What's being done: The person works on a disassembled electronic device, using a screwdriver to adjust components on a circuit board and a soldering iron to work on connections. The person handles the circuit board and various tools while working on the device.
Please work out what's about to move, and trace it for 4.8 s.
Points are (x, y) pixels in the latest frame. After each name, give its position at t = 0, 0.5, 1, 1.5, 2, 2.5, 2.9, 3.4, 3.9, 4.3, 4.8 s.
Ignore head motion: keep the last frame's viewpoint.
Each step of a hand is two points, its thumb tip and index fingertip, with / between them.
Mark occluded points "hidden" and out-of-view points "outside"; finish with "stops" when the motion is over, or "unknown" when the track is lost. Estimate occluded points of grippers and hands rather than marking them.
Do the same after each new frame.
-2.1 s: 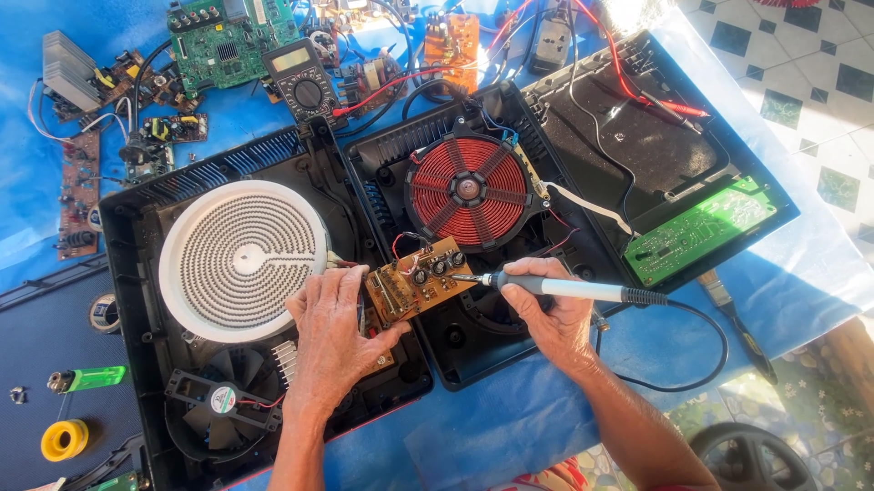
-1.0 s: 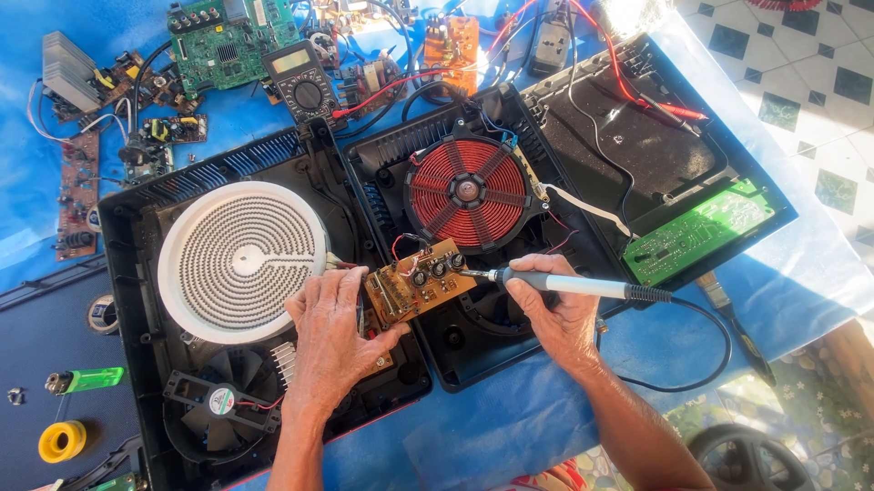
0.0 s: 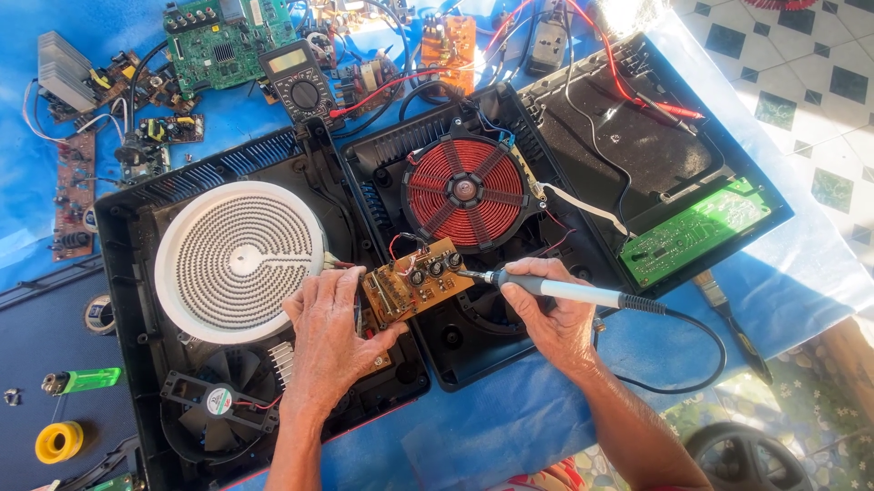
white and grey soldering iron: (561, 289) (562, 289) (561, 289) (554, 296) (557, 296) (553, 282) (537, 284) (528, 292) (525, 304) stops
right hand: (502, 290)/(511, 265) (505, 291)/(512, 266) (503, 291)/(510, 267) (497, 298)/(504, 274) (498, 299)/(505, 273) (494, 285)/(497, 268) (478, 295)/(482, 271) (471, 304)/(473, 280) (469, 308)/(470, 285) stops

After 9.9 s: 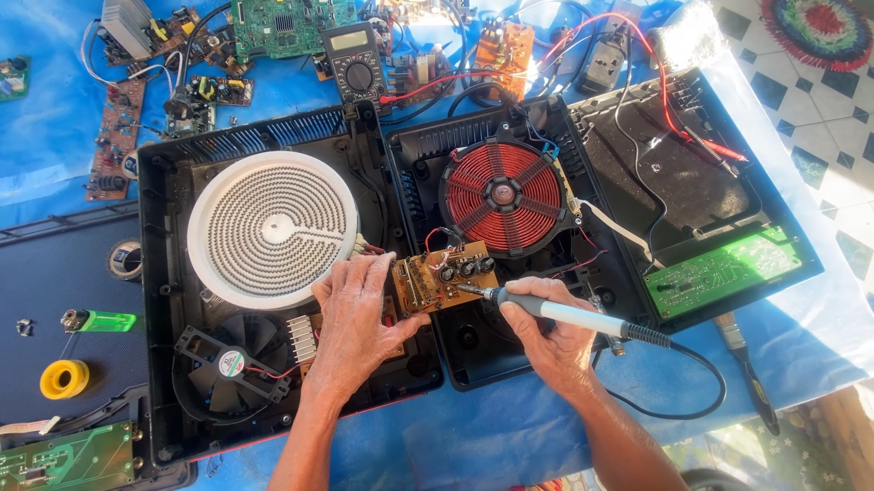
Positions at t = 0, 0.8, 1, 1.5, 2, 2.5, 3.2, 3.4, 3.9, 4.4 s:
white and grey soldering iron: (560, 312) (565, 316) (559, 319) (550, 324) (529, 355) (539, 356) (554, 340) stops
right hand: (504, 303)/(508, 288) (507, 306)/(512, 291) (499, 308)/(507, 293) (495, 311)/(503, 298) (477, 332)/(491, 311) (482, 336)/(496, 316) (494, 328)/(504, 308) stops

